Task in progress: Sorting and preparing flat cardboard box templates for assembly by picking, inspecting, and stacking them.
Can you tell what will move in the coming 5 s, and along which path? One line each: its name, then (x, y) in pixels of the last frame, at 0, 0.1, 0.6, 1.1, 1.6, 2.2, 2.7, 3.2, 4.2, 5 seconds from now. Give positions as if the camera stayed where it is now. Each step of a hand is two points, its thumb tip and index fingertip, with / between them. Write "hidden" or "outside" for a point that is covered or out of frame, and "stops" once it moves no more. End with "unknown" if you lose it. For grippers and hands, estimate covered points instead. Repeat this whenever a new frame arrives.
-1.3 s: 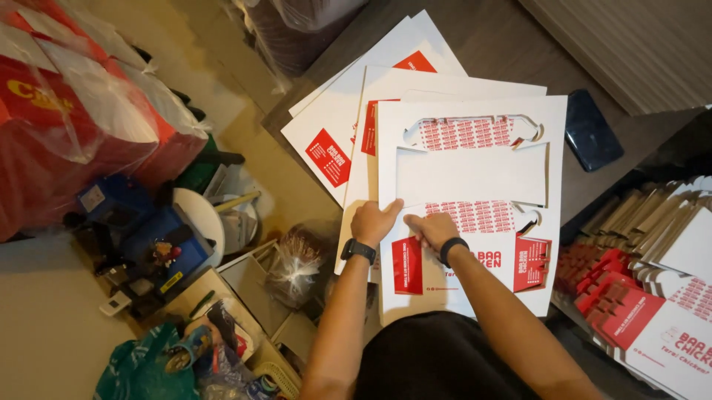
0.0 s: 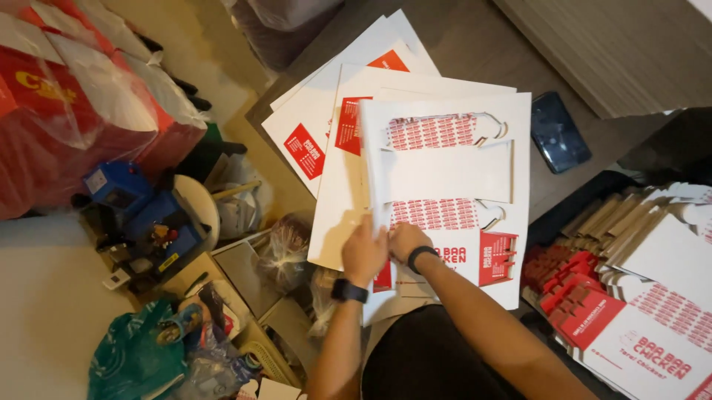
white die-cut cardboard border frames: (445, 206) (436, 206) (442, 212) (455, 226) (452, 229) (460, 269) (450, 268) (443, 212) (438, 106) (395, 187)
red and white chicken box templates: (445, 214) (438, 214) (434, 213) (438, 210) (440, 216) (435, 224) (437, 221) (420, 200) stops
left hand: (384, 229)/(372, 223) (374, 225)/(357, 221) (390, 236)/(377, 236) (403, 255)/(379, 249) (434, 279)/(420, 276) (383, 298)/(356, 245) (363, 276)/(372, 235) (331, 295)/(336, 241) outside/(383, 348) outside
right hand: (386, 241)/(397, 249) (380, 248)/(393, 255) (389, 240)/(392, 244) (448, 247)/(459, 231) (513, 247)/(518, 210) (544, 297)/(534, 244) (540, 303)/(534, 247) (579, 262)/(574, 195) (467, 79)/(469, 60) (404, 281)/(425, 196)

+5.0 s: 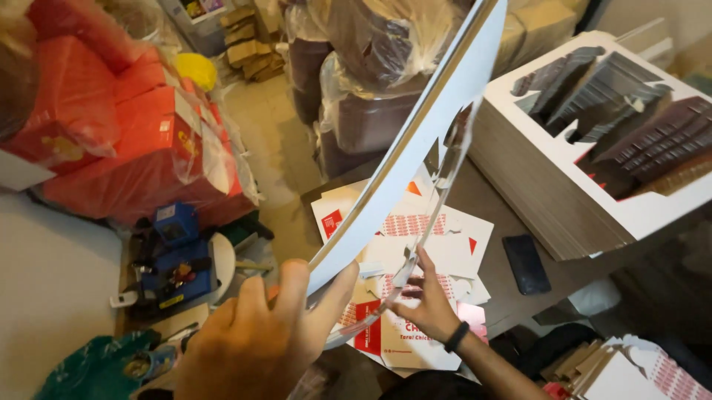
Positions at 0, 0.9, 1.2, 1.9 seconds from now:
white die-cut cardboard border frames: (406, 189) (352, 280) (423, 163) (627, 110)
left hand: (353, 264)/(311, 275) (283, 291)/(288, 247) (358, 247)/(352, 205) (560, 150)/(561, 127)
right hand: (392, 302)/(419, 244) (469, 308)/(456, 257) (551, 230)/(553, 173) (696, 104)/(670, 72)

